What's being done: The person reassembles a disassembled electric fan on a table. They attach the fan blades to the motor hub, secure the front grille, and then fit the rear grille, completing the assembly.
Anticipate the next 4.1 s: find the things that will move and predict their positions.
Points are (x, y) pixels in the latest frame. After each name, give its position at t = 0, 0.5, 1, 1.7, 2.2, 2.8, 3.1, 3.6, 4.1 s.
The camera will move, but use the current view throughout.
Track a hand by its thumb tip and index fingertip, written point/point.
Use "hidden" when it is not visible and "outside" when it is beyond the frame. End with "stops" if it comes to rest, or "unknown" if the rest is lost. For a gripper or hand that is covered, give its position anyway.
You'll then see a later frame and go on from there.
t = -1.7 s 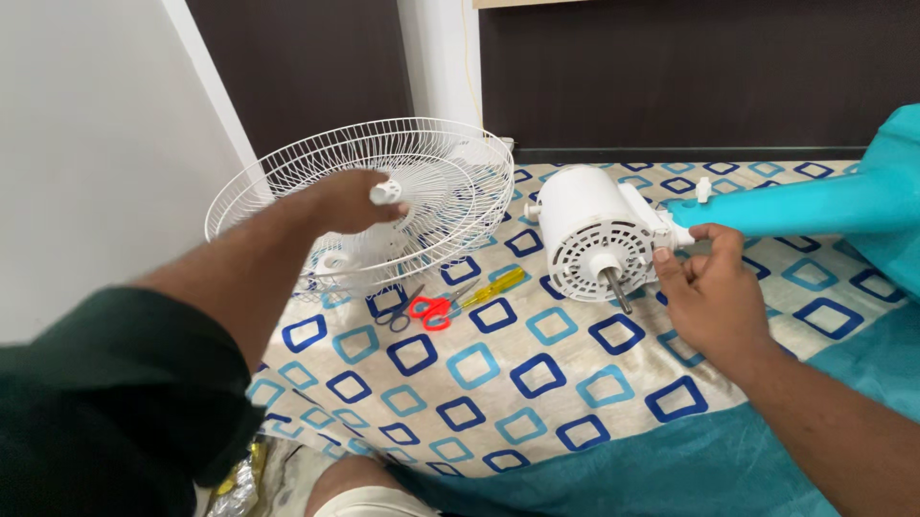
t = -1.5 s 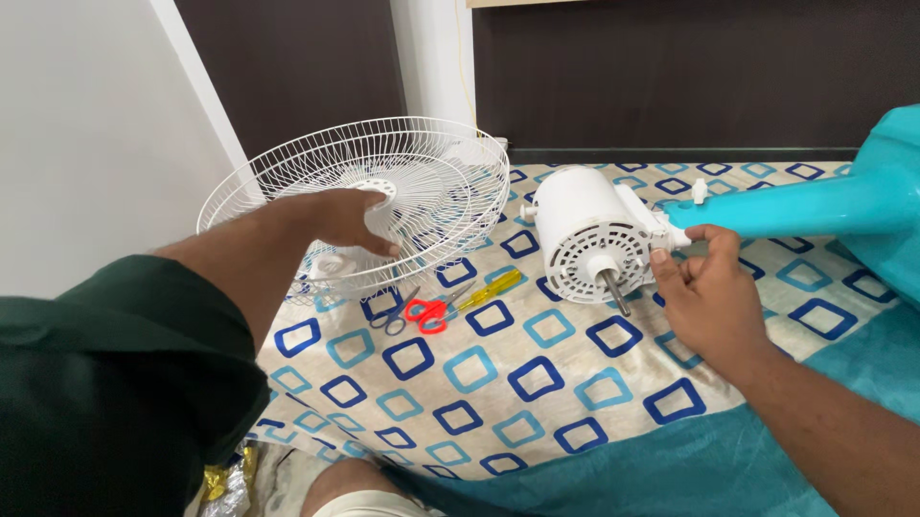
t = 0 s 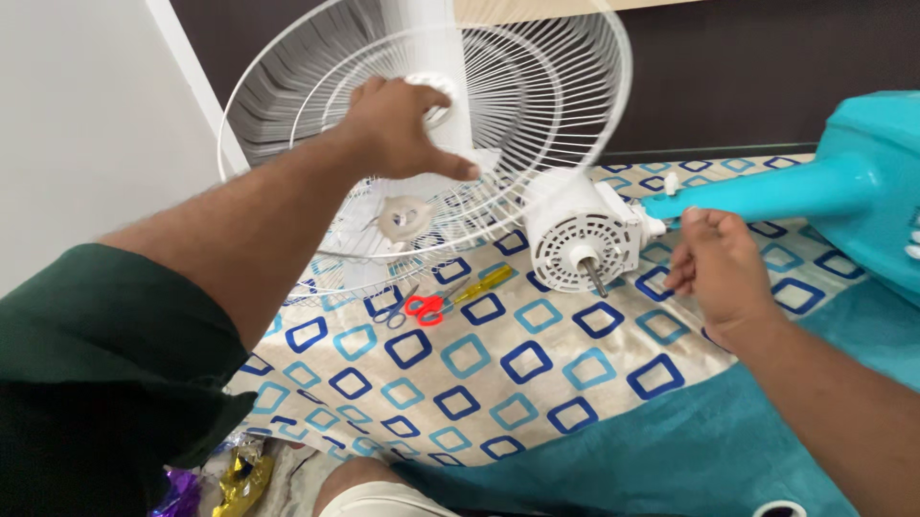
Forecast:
white wire rear grille with perforated hub: (423, 101) (618, 90) (628, 105) (631, 102) (649, 76) (743, 44) (772, 43) (786, 32) (681, 22)
teal fan body with white motor: (579, 230) (579, 230) (579, 230) (579, 230) (579, 230) (594, 224) (604, 205) (588, 227) (579, 223)
white plastic ring nut: (404, 218) (590, 255) hidden hidden (345, 267) stops
left hand: (473, 185)/(444, 106) (605, 206)/(617, 107) (603, 240)/(563, 219) (347, 251)/(314, 246) (550, 299)/(577, 256) (581, 254)/(594, 252) (598, 202)/(593, 198) (619, 135)/(602, 145) (589, 132)/(584, 126)
right hand: (690, 206)/(684, 220) (727, 226)/(713, 201) (710, 203)/(687, 199) (748, 193)/(722, 196) (802, 171)/(773, 171) outside/(877, 144) outside outside outside/(824, 90)

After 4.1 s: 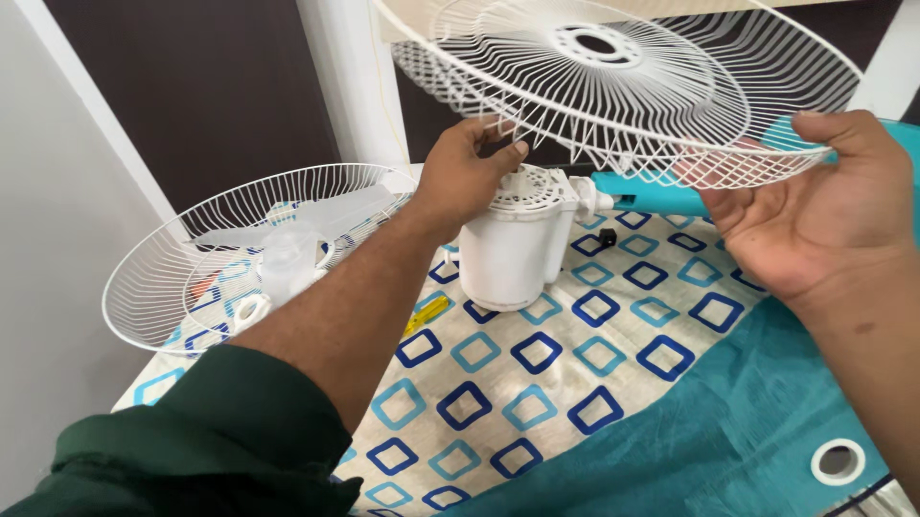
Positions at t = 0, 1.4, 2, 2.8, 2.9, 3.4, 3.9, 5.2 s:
white wire rear grille with perforated hub: (595, 45) (492, 147) (497, 145) (502, 147) (503, 141) (516, 105) (516, 174) (527, 181)
left hand: (522, 147)/(518, 141) (303, 194)/(348, 182) (316, 194)/(349, 177) (311, 174)/(346, 169) (307, 169)/(342, 166) (291, 143)/(339, 137) (316, 154)/(362, 158) (509, 211)/(498, 171)
right hand: (813, 112)/(732, 111) (828, 203)/(865, 199) (857, 151)/(882, 134) (825, 150)/(843, 145) (824, 150)/(841, 146) (815, 143)/(830, 145) (803, 140)/(832, 130) (546, 224)/(556, 166)

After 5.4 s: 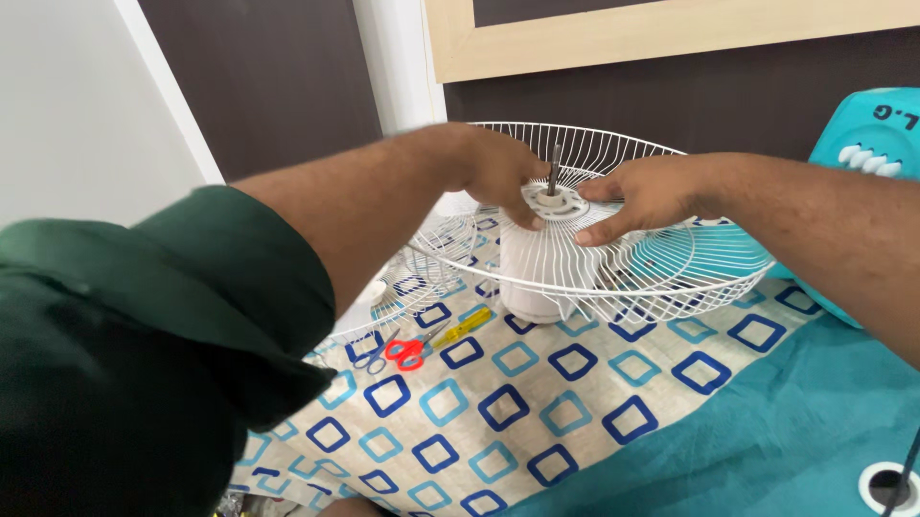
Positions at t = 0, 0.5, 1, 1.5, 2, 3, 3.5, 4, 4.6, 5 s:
left hand: (538, 235)/(542, 175) (516, 236)/(506, 189) (512, 239)/(535, 180) (435, 176)/(437, 127) (370, 172)/(372, 185) (372, 170)/(373, 183) (371, 172)/(380, 175) (374, 176)/(383, 181) (386, 163)/(387, 182) (388, 152)/(389, 171)
right hand: (577, 244)/(586, 192) (568, 242)/(591, 200) (665, 184)/(701, 153) (729, 191)/(723, 203) (740, 192)/(735, 202) (741, 195)/(736, 201) (748, 183)/(743, 193) (745, 172)/(729, 185) (756, 174)/(731, 193) (757, 178)/(731, 195)

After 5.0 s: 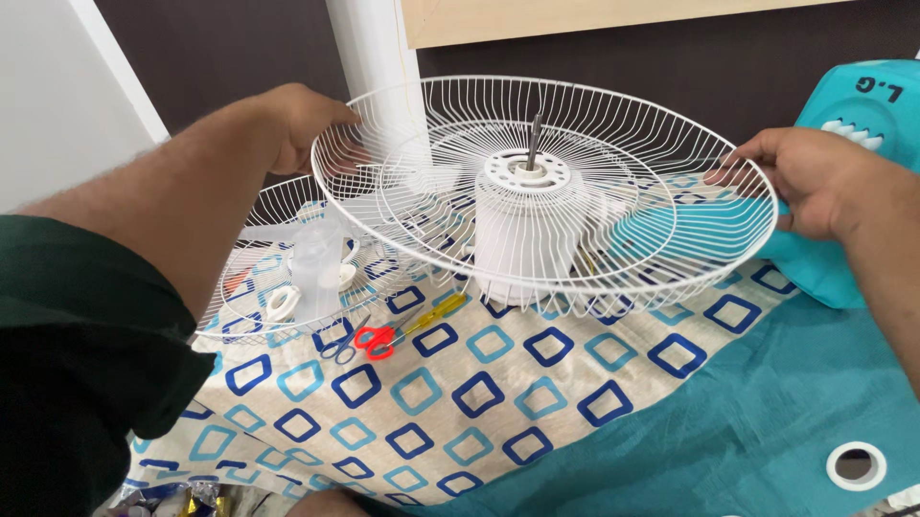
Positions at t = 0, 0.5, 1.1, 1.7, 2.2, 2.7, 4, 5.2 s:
white wire rear grille with perforated hub: (528, 171) (526, 175) (528, 175) (527, 181) (525, 186) (525, 186) (525, 186) (542, 189)
white plastic ring nut: (282, 302) (282, 302) (282, 302) (282, 302) (282, 302) (282, 302) (210, 134) (537, 169)
left hand: (353, 115)/(355, 137) (356, 121)/(358, 141) (350, 120)/(365, 141) (355, 116)/(362, 130) (327, 103)/(330, 117) (255, 194)/(266, 194) (227, 131)/(205, 124) (516, 219)/(502, 184)
right hand: (743, 148)/(716, 167) (754, 144)/(732, 163) (741, 142)/(726, 166) (737, 156)/(721, 150) (738, 125)/(735, 142) (560, 119)/(591, 81) (561, 96)/(568, 78) (553, 165)/(544, 144)

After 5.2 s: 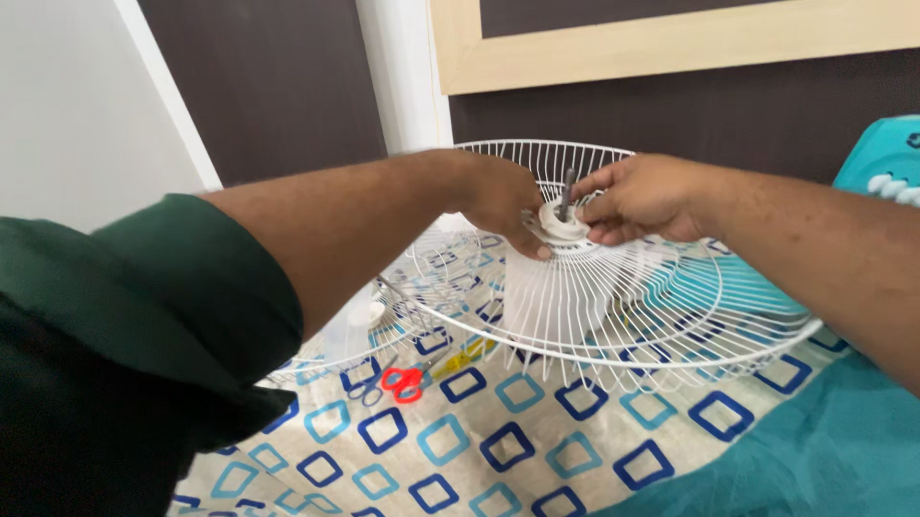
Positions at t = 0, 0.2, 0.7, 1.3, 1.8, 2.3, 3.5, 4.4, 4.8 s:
left hand: (541, 266)/(529, 234) (544, 272)/(529, 241) (545, 276)/(531, 225) (547, 293)/(537, 239) (547, 291)/(544, 237) (552, 291)/(547, 241) (556, 294)/(543, 244) stops
right hand: (577, 216)/(569, 197) (558, 229)/(553, 208) (553, 246)/(568, 219) (557, 264)/(576, 224) (578, 252)/(560, 209) (576, 258)/(575, 215) (553, 262)/(570, 229) (552, 254)/(607, 244) (552, 246)/(606, 255)

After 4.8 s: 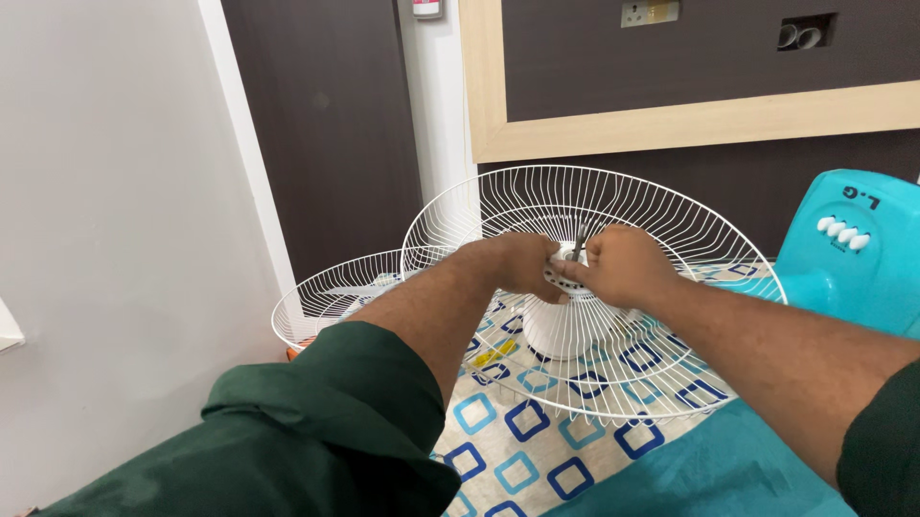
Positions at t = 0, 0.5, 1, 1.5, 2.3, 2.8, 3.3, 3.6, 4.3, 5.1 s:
right hand: (559, 273)/(603, 282) (563, 289)/(594, 262) (562, 277)/(597, 273) (570, 286)/(580, 252) (563, 289)/(608, 288) (558, 283)/(600, 279) (576, 293)/(590, 259) (557, 284)/(602, 283) (575, 288)/(592, 260) (573, 290)/(591, 260)

